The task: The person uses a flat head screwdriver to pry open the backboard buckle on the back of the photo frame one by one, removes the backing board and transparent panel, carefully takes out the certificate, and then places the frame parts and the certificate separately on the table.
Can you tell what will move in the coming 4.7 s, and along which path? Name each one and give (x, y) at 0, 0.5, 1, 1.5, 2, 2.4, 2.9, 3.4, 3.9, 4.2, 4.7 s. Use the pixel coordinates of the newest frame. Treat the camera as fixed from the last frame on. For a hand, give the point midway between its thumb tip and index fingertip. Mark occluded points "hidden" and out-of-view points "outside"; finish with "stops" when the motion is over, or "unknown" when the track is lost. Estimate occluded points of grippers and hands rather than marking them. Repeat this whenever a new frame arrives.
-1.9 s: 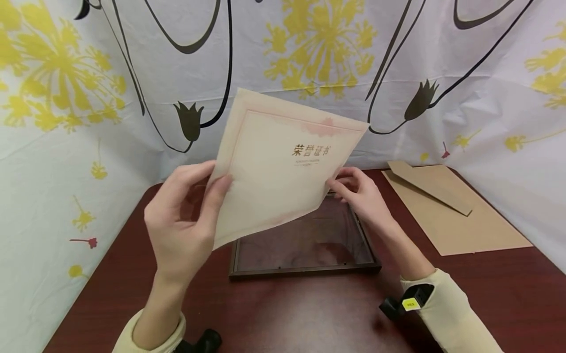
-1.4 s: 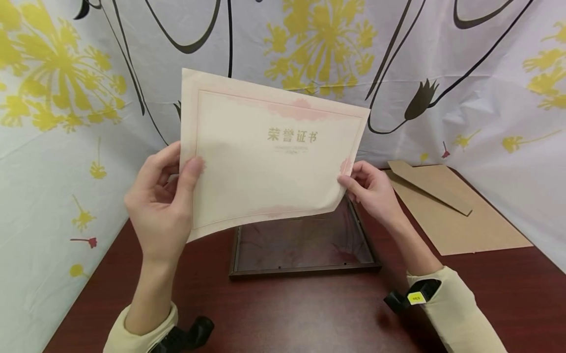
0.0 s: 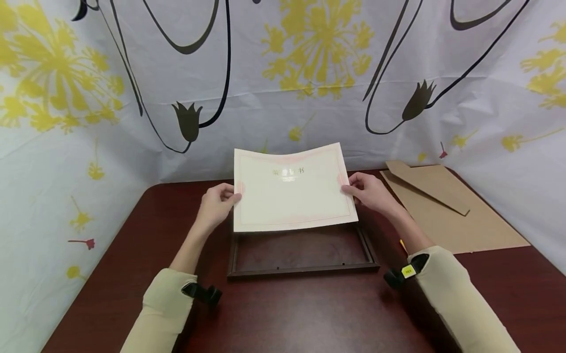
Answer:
cream certificate with pink border: (292, 191) (293, 196) (294, 195) (297, 201) (300, 202) (303, 187) (314, 172) (324, 185) (325, 193) (328, 195) (335, 196)
dark brown photo frame: (301, 234) (301, 234) (300, 235) (303, 244) (308, 263) (312, 273) stops
clear plastic panel: (301, 238) (301, 238) (300, 237) (303, 246) (308, 264) (312, 274) stops
left hand: (244, 193) (250, 192) (250, 194) (251, 201) (251, 205) (254, 196) (265, 185) (277, 194) (281, 207) (282, 214) (291, 216)
right hand: (350, 188) (347, 192) (349, 192) (353, 198) (357, 200) (363, 190) (375, 178) (381, 186) (383, 197) (387, 201) (395, 203)

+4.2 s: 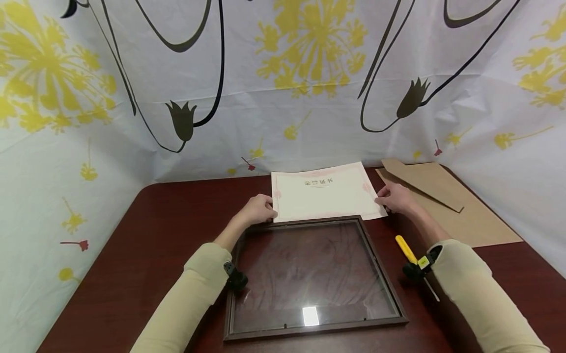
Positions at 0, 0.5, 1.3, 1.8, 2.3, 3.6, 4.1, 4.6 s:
left hand: (278, 213) (287, 215) (288, 207) (272, 206) (254, 213) (244, 235) (243, 229) (240, 226)
right hand: (382, 199) (390, 201) (393, 201) (379, 201) (365, 209) (366, 225) stops

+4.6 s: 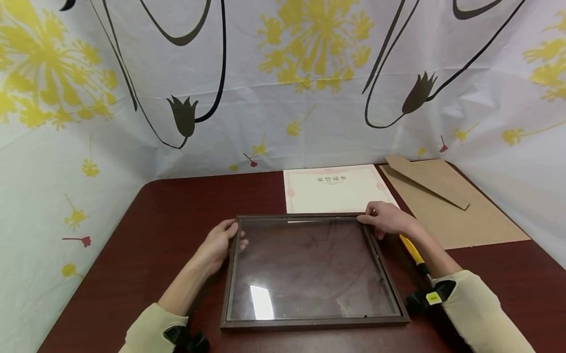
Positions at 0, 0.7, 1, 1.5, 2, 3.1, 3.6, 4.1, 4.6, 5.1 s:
clear plastic panel: (308, 265) (307, 263) (307, 265) (309, 268) (308, 267) (295, 254) (285, 249) (280, 237) (259, 211) (230, 188)
left hand: (242, 223) (246, 225) (248, 231) (244, 233) (248, 230) (240, 219) (234, 215) (226, 203) (200, 180) (169, 162)

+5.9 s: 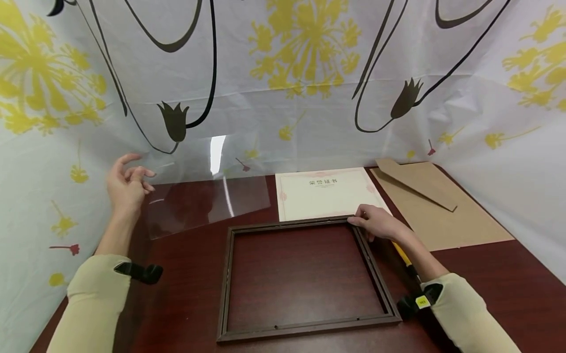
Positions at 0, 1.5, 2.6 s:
clear plastic panel: (204, 185) (211, 206) hidden
left hand: (147, 160) (176, 192) unknown

